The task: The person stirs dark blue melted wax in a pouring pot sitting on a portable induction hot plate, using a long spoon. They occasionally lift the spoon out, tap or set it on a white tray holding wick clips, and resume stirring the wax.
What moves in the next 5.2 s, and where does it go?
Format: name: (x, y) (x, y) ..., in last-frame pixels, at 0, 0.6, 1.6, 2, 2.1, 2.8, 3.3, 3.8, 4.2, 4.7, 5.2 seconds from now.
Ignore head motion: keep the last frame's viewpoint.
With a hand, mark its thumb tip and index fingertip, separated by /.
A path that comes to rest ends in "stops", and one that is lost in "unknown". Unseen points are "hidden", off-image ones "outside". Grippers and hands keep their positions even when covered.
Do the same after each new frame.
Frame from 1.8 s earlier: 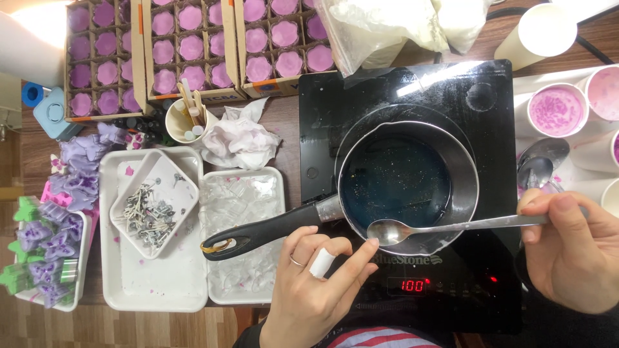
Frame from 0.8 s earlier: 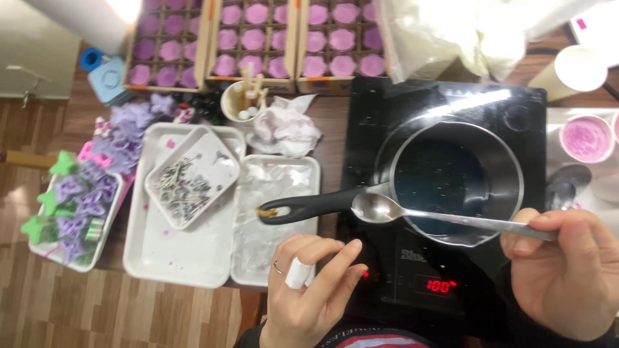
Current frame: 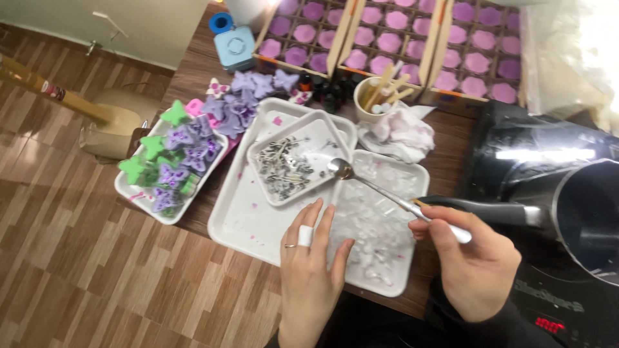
long metal spoon: (397, 199) (358, 196) (360, 190) (364, 202) (381, 208) (532, 235) outside (610, 259) (583, 282) outside outside
steel pouring pot with black handle: (595, 220) (595, 220) (595, 220) (595, 220) (595, 220) (595, 220) (595, 220) (586, 236) stops
left hand: (351, 241)/(329, 206) (344, 242)/(320, 208) (345, 242)/(321, 208) (347, 245)/(322, 209) (349, 247)/(324, 210) (421, 268)/(417, 234) (491, 261)/(493, 231) (479, 246)/(484, 221) stops
right hand: (436, 222)/(427, 209) (368, 224)/(368, 207) (369, 218)/(367, 202) (386, 231)/(386, 216) (429, 239)/(428, 232) unknown

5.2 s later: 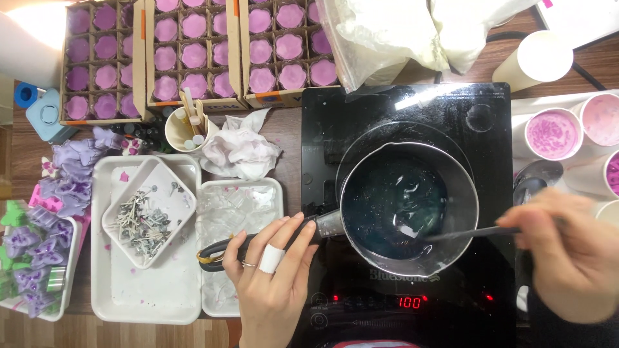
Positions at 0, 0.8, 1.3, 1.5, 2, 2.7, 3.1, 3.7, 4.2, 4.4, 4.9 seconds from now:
long metal spoon: (474, 233) (469, 200) (445, 234) (463, 223) (492, 215) (442, 225) (476, 204) (445, 229) (444, 238) (446, 242) (440, 281)
right hand: (530, 209)/(511, 220) (536, 210)/(515, 208) (495, 223)/(479, 228) (539, 223)/(514, 224) (519, 197)/(515, 209) (506, 205)/(485, 214) (552, 198)/(526, 205) (484, 217)/(471, 217) (507, 230)/(486, 230) (513, 234)/(492, 235) (509, 311)/(493, 298)

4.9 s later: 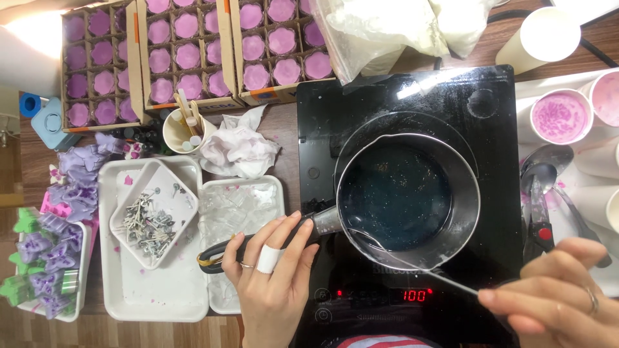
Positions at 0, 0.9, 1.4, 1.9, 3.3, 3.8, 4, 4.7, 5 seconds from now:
long metal spoon: (440, 276) (458, 226) (341, 225) (162, 261) (406, 234) (496, 223) (489, 187) (457, 226) (458, 224)
steel pouring pot with black handle: (407, 203) (405, 200) (415, 188) (415, 188) (415, 188) (415, 188) (414, 191) (412, 198) (412, 198)
left hand: (315, 246)/(307, 225) (308, 260)/(298, 238) (258, 292)/(238, 276) (211, 309)/(187, 287) (336, 337)/(303, 301) (373, 268)/(349, 228) (331, 237)/(303, 206) (321, 234)/(303, 208) (322, 234)/(303, 208)
right hand: (511, 306)/(495, 292) (576, 224)/(544, 234) (426, 234)/(398, 235) (185, 279)/(178, 266) (488, 297)/(477, 262) (572, 254)/(561, 228) (538, 198)/(532, 186) (496, 221)/(481, 215) (533, 210)/(509, 212)

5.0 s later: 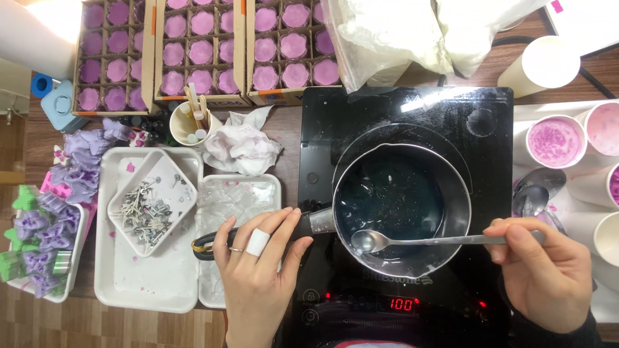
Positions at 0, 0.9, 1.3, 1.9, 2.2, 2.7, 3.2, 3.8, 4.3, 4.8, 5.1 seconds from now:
long metal spoon: (445, 241) (456, 244) (449, 249) (453, 198) (438, 235) (442, 239) (468, 206) (448, 232) (452, 227) (441, 212) (433, 240)
right hand: (518, 234)/(495, 233) (500, 239)/(488, 235) (527, 251)/(505, 249) (497, 209)/(490, 203) (481, 234)/(471, 229) (519, 234)/(495, 235) (512, 228)/(511, 216) (494, 222)/(475, 224) (528, 219)/(500, 225) (485, 216)/(476, 210) (478, 239)/(463, 236)

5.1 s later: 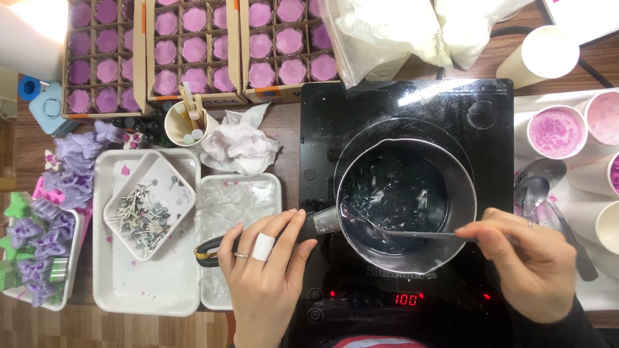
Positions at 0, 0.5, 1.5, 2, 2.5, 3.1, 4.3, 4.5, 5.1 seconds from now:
long metal spoon: (435, 235) (460, 225) (447, 237) (467, 216) (464, 212) (437, 201) (479, 183) (469, 180) (453, 239)
right hand: (481, 233)/(466, 230) (536, 223)/(509, 225) (511, 227)/(489, 234) (571, 224)/(535, 224) (502, 185)/(485, 194) (499, 200)/(478, 195) (521, 185)/(512, 182) (511, 174)/(501, 169) (495, 238)/(481, 229)

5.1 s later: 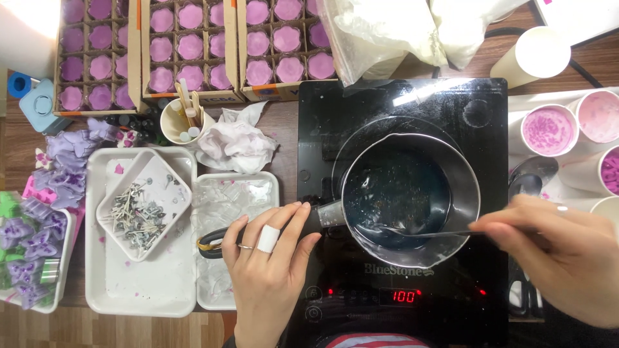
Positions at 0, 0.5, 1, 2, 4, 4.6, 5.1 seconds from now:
long metal spoon: (450, 234) (479, 188) (455, 244) (485, 199) (491, 223) (498, 226) hidden
right hand: (491, 232)/(477, 223) (514, 203)/(511, 192) (504, 236)/(491, 233) (510, 218)/(512, 204) (596, 262)/(566, 256) (600, 265)/(579, 261) unknown

